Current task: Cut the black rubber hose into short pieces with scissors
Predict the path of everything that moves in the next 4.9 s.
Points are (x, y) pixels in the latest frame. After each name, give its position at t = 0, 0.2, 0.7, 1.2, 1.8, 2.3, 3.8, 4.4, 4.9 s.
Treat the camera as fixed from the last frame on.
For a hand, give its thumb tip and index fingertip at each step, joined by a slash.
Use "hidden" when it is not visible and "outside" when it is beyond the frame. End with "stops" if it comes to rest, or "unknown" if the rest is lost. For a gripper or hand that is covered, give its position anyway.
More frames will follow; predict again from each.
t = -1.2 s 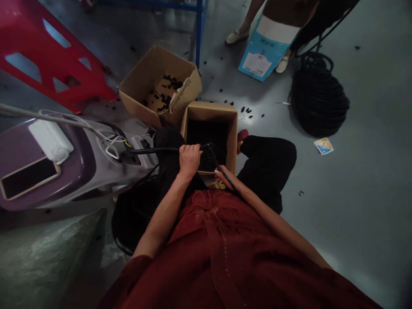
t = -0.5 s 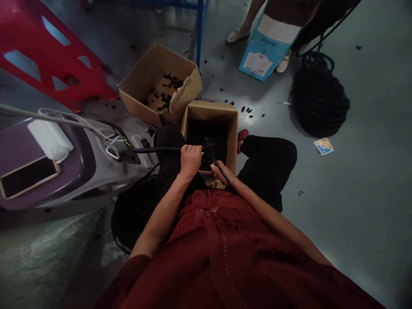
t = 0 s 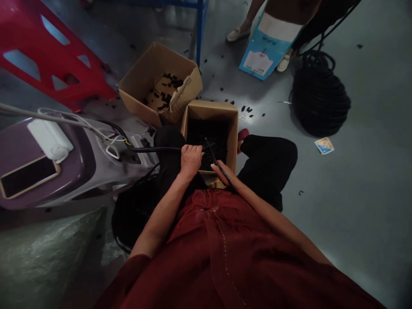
black-handled scissors: (216, 160) (216, 160) (214, 162) (214, 164) (215, 163) (215, 162) (219, 162) (208, 153) (210, 149)
black rubber hose: (167, 149) (167, 149) (167, 148) (161, 150) (161, 150) (164, 149) (163, 146) (162, 145) (159, 147)
left hand: (203, 153)/(202, 150) (203, 154)/(202, 150) (203, 155)/(202, 152) (203, 155)/(201, 153) (202, 155)/(202, 153) (204, 155)/(204, 154) (204, 151)/(202, 150) (191, 149)/(196, 140) (198, 155)/(200, 149)

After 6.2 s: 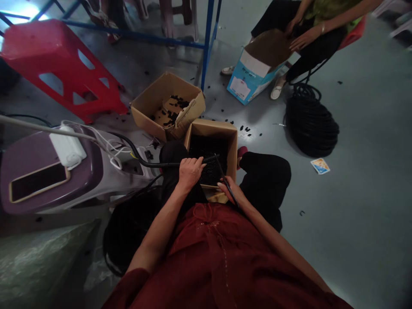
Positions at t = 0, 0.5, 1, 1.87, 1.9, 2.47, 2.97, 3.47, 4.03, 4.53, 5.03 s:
right hand: (218, 184)/(220, 181) (216, 180)/(217, 176) (219, 179)/(218, 181) (217, 182)/(220, 185) (217, 182)/(220, 185) (217, 183)/(220, 187) (218, 181)/(218, 182) (219, 184)/(218, 182) (214, 180)/(214, 177) (214, 179)/(214, 178) (213, 176)/(214, 177)

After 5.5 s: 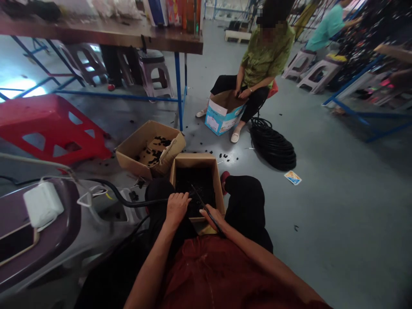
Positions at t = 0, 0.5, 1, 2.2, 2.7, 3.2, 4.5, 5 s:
right hand: (201, 210)/(204, 214) (202, 212)/(204, 215) (202, 212)/(205, 216) (209, 214)/(210, 218) unknown

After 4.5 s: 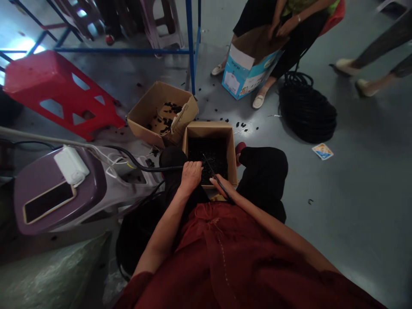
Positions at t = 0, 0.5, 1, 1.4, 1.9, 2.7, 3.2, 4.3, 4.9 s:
black-handled scissors: (214, 174) (214, 175) (213, 175) (214, 175) (217, 176) (220, 163) (224, 163) hidden hidden
black rubber hose: (166, 169) (166, 168) (166, 168) (166, 169) (166, 169) (171, 172) (148, 168) (155, 161) (153, 158)
left hand: (203, 168)/(202, 167) (203, 168)/(201, 168) (202, 169)/(201, 169) (203, 170)/(201, 170) (203, 170)/(202, 168) (206, 173)/(207, 161) (181, 167)/(183, 161) (214, 169)/(216, 165) (191, 160)/(189, 151)
right hand: (211, 180)/(212, 181) (211, 181)/(214, 185) (211, 181)/(213, 184) (211, 181)/(214, 184) (213, 180)/(216, 184) (210, 169)/(213, 166) (214, 176)/(219, 169) unknown

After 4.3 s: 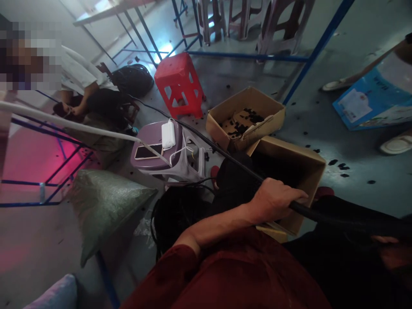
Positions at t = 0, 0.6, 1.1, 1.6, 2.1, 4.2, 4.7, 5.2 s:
black-handled scissors: hidden hidden (404, 215) (364, 206) (310, 209) (289, 216) (307, 180) (293, 165)
black rubber hose: (232, 158) (227, 154) (243, 175) (240, 181) (234, 180) (224, 175) (237, 145) (230, 150)
left hand: (304, 203)/(304, 199) (266, 175)/(268, 164) (302, 206)/(296, 193) (292, 194)/(295, 184) (284, 183)/(284, 178) (269, 173)/(269, 171) (285, 141)/(284, 139) (285, 144)/(284, 144)

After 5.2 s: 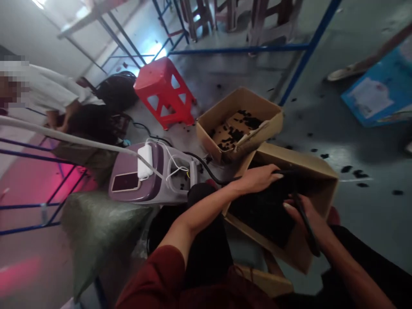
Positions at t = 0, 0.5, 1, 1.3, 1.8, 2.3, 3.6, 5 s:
black-handled scissors: (297, 198) (291, 203) (292, 192) (296, 191) (298, 195) (295, 195) (286, 201) (313, 188)
black rubber hose: (216, 179) (211, 174) (223, 166) (233, 166) (238, 167) (233, 170) (225, 171) (240, 166)
left hand: (282, 176)/(282, 171) (276, 183)/(279, 180) (280, 172)/(283, 169) (285, 173)/(286, 172) (290, 179)/(291, 177) (283, 181)/(283, 183) (272, 190)/(269, 190) (279, 169)/(275, 175)
right hand: (285, 205)/(291, 197) (279, 205)/(278, 199) (281, 200)/(284, 189) (284, 200)/(289, 189) (288, 202)/(290, 193) (290, 203)/(289, 203) (282, 207)/(283, 207) (299, 189)/(300, 188)

